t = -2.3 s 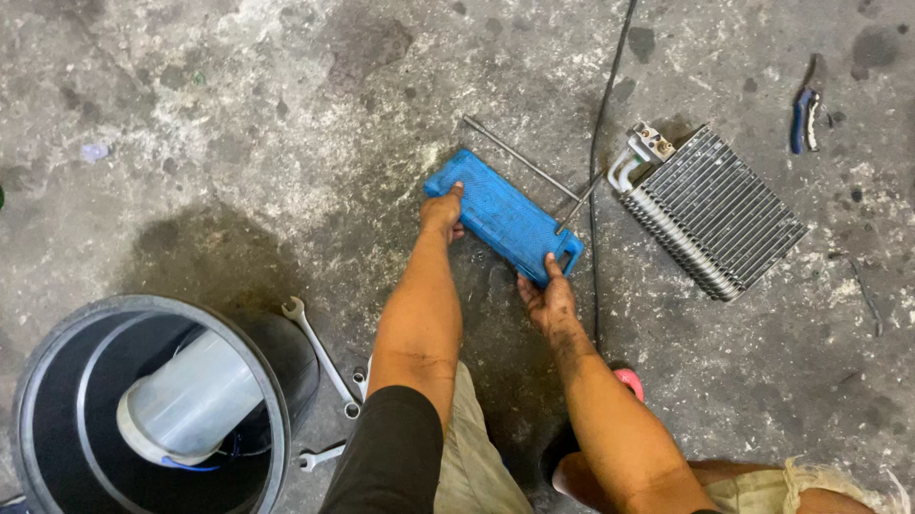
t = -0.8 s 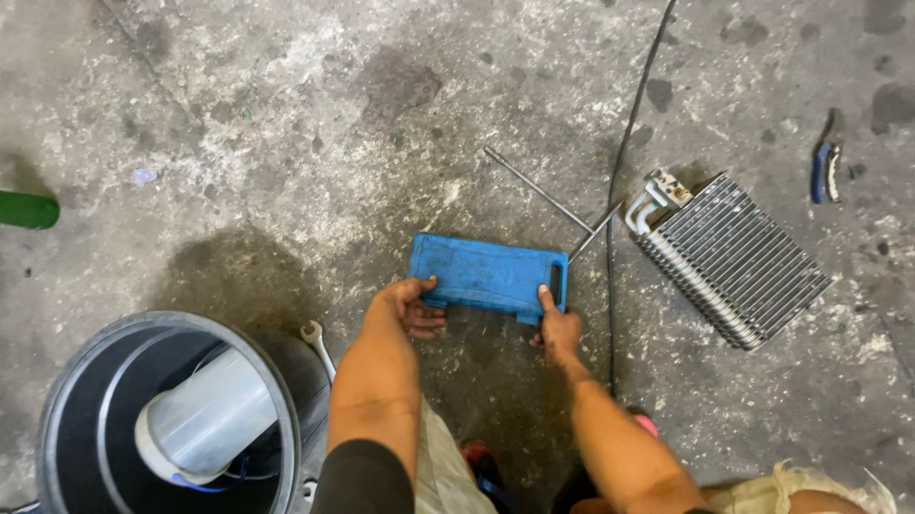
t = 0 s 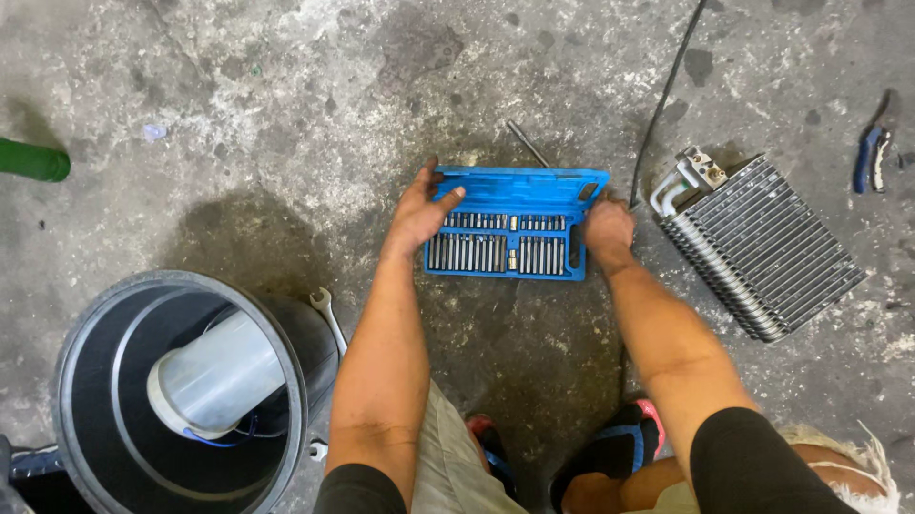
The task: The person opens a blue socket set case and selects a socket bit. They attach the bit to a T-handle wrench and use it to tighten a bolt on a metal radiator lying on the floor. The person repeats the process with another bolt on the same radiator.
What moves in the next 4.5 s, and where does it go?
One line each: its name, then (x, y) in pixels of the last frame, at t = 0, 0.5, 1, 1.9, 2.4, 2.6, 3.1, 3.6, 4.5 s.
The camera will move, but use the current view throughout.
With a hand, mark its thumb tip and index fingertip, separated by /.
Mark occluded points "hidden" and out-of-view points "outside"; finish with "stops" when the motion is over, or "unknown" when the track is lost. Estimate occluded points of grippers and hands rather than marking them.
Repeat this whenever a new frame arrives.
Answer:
blue socket set case: (510, 226) (499, 237) (503, 236) (542, 249) (538, 253) (538, 255) (540, 247) stops
metal T-handle wrench: (540, 157) (580, 188) (642, 293) (654, 301) stops
long steel bit: hidden hidden hidden hidden hidden hidden (497, 288) (641, 199) (730, 171)
left hand: (461, 192)/(432, 160) (438, 191)/(417, 171) (447, 174)/(419, 176) (462, 201)/(452, 205) (475, 224)/(448, 202) (476, 227)/(450, 204) (476, 223)/(447, 196) stops
right hand: (589, 213)/(601, 203) (603, 263)/(609, 241) (689, 341)/(690, 332) (577, 286)/(574, 277) (531, 309)/(519, 302) (522, 316)/(495, 302) (507, 312)/(502, 308) (628, 209)/(635, 188) (731, 168)/(751, 163)

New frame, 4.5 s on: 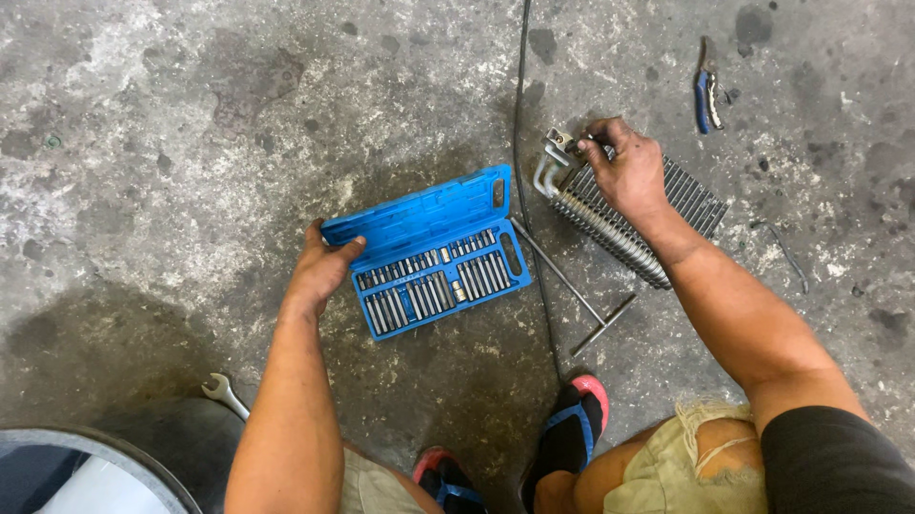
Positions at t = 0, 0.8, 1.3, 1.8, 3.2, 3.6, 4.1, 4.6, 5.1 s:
long steel bit: (580, 144) (575, 144) (431, 297) (389, 312) (413, 305) (410, 306) stops
left hand: (362, 240)/(320, 220) (364, 243)/(319, 222) (363, 247)/(308, 231) (364, 255)/(316, 233) (371, 256)/(319, 234) (371, 259)/(321, 235) (370, 257)/(316, 233) stops
right hand: (580, 143)/(595, 135) (575, 150)/(577, 139) (436, 309)/(432, 299) (448, 336)/(433, 327) (447, 311)/(421, 308) (450, 315)/(430, 313) (471, 271)/(442, 253) (509, 259)/(494, 248) (513, 253)/(496, 241)

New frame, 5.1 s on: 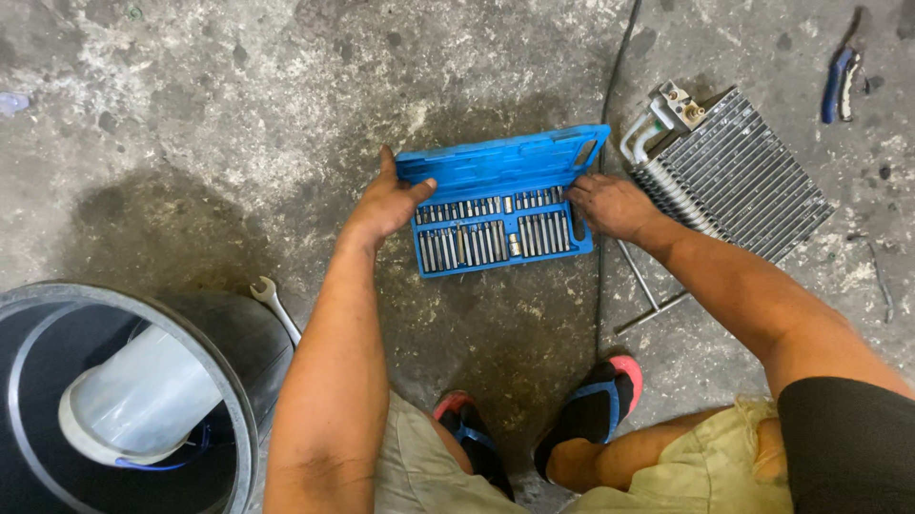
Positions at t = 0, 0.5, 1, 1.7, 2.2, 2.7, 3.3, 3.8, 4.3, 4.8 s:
short steel bit: hidden hidden hidden hidden hidden (564, 176) (712, 96) stops
left hand: (433, 183)/(379, 147) (432, 184)/(381, 144) (432, 186)/(378, 147) (427, 192)/(386, 159) (413, 180)/(393, 165) (410, 170)/(393, 158) (413, 162)/(398, 152) (413, 160)/(398, 155) stops
right hand: (587, 211)/(571, 195) (582, 246)/(562, 234) (577, 253)/(561, 237) (543, 220)/(528, 205) (539, 214)/(531, 206) (573, 193)/(562, 174) (714, 106)/(719, 92) (715, 102)/(719, 94) (713, 100)/(717, 96) (711, 109)/(715, 97)

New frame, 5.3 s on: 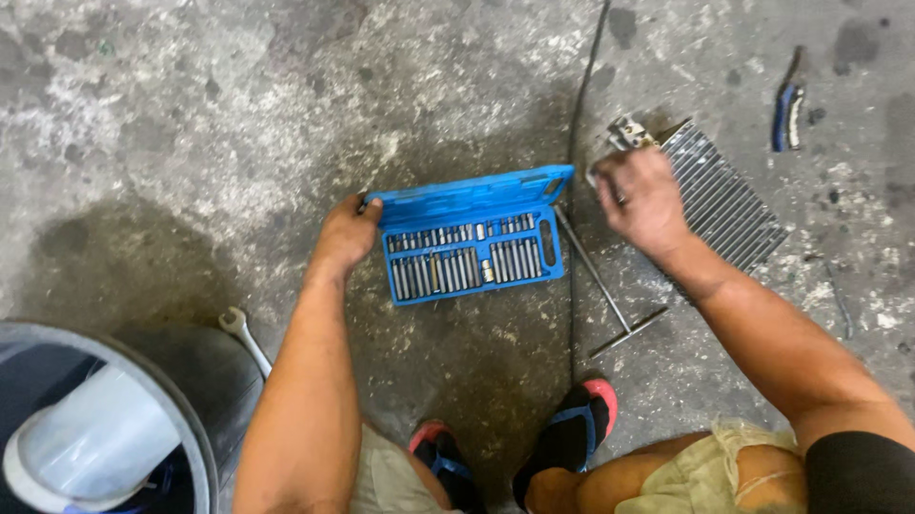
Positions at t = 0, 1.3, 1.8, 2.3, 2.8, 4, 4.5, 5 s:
blue socket set case: (470, 236) (469, 228) (464, 224) (469, 229) (468, 229) (455, 221) stops
left hand: (377, 197)/(365, 198) (393, 207)/(371, 180) (396, 223)/(363, 182) (402, 226)/(369, 182) (408, 226)/(367, 180) (409, 261)/(388, 215) (404, 301)/(389, 216) (371, 272)/(392, 219)
right hand: (601, 181)/(601, 173) (517, 250)/(494, 229) (477, 268)/(447, 241) (485, 321)/(457, 298) (487, 326)/(458, 302) (513, 309)/(488, 291) (527, 264)/(519, 247) (481, 283)/(465, 269)

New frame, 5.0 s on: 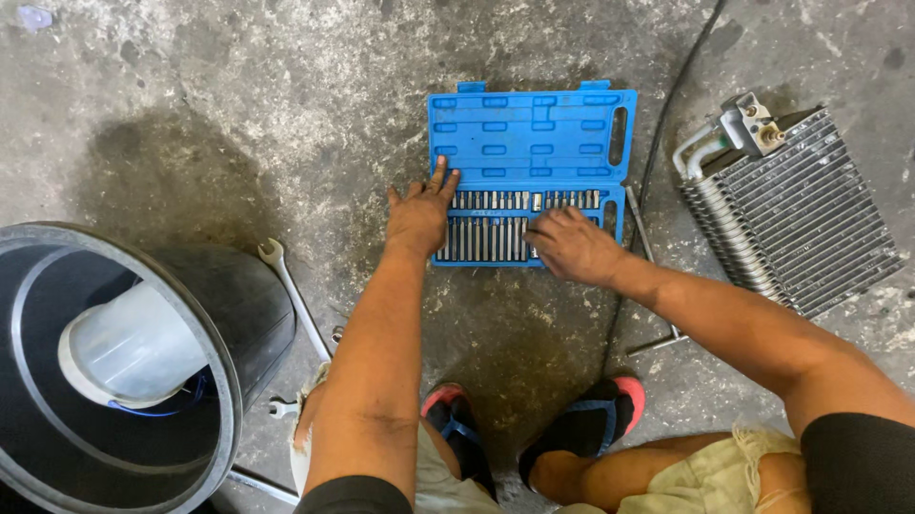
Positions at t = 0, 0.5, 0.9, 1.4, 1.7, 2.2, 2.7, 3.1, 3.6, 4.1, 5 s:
blue socket set case: (529, 178) (532, 177) (530, 176) (529, 172) (506, 173) (570, 112) outside (582, 89) (513, 183) (549, 141) (537, 194)
long steel bit: hidden hidden hidden hidden (494, 233) (576, 163) (724, 37) (623, 129) (739, 126) (908, 120) (782, 124)
left hand: (427, 223)/(457, 169) (432, 238)/(456, 170) (437, 237)/(460, 168) (443, 241)/(460, 163) (435, 246)/(440, 159) (482, 183)/(490, 84) (609, 64)/outside (490, 177)/(508, 64) (470, 225)/(455, 161) (575, 158)/(544, 114) (619, 220)/(610, 171)
right hand: (542, 254)/(527, 236) (509, 262)/(482, 241) (485, 259)/(479, 252) (495, 249)/(491, 239) (531, 228)/(527, 217) (538, 177)/(539, 164) (708, 57)/(734, 39) (626, 156)/(631, 114) (725, 204)/(734, 180) (878, 122)/(911, 103) (779, 124)/(800, 109)

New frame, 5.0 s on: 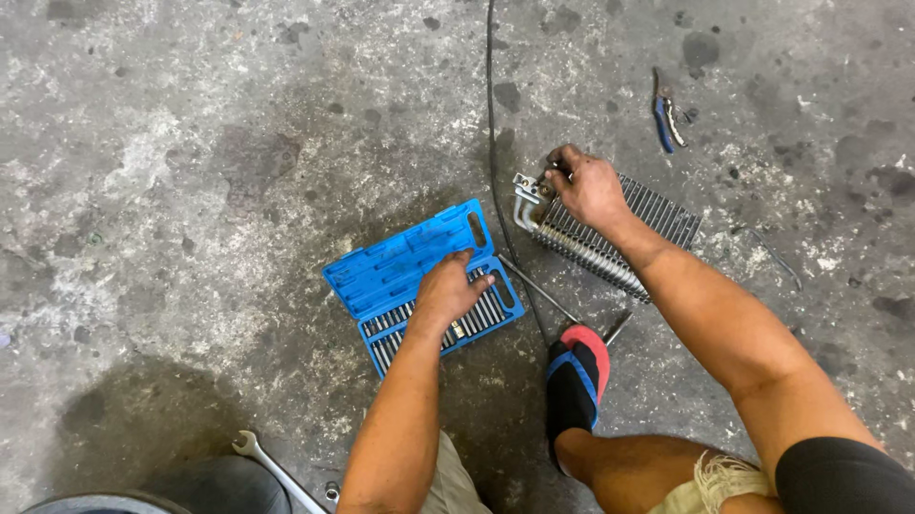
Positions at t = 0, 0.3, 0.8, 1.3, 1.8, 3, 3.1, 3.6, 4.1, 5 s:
long steel bit: (548, 174) (548, 175) (537, 175) (525, 236) hidden hidden hidden hidden hidden hidden
left hand: (491, 279)/(470, 249) (489, 277)/(466, 249) (473, 282)/(449, 254) (442, 278)/(426, 276) (412, 317)/(404, 314) (374, 352)/(363, 351) (375, 352)/(366, 351) (384, 353)/(374, 349) (387, 349)/(377, 345) (420, 337)/(409, 335)
right hand: (548, 174)/(556, 161) (550, 174)/(558, 162) (538, 182)/(550, 173) (517, 234)/(521, 224) (480, 274)/(469, 263) (465, 308)/(448, 293) (461, 310)/(448, 295) (457, 311)/(456, 301) (465, 311)/(457, 309) (544, 187)/(531, 163)

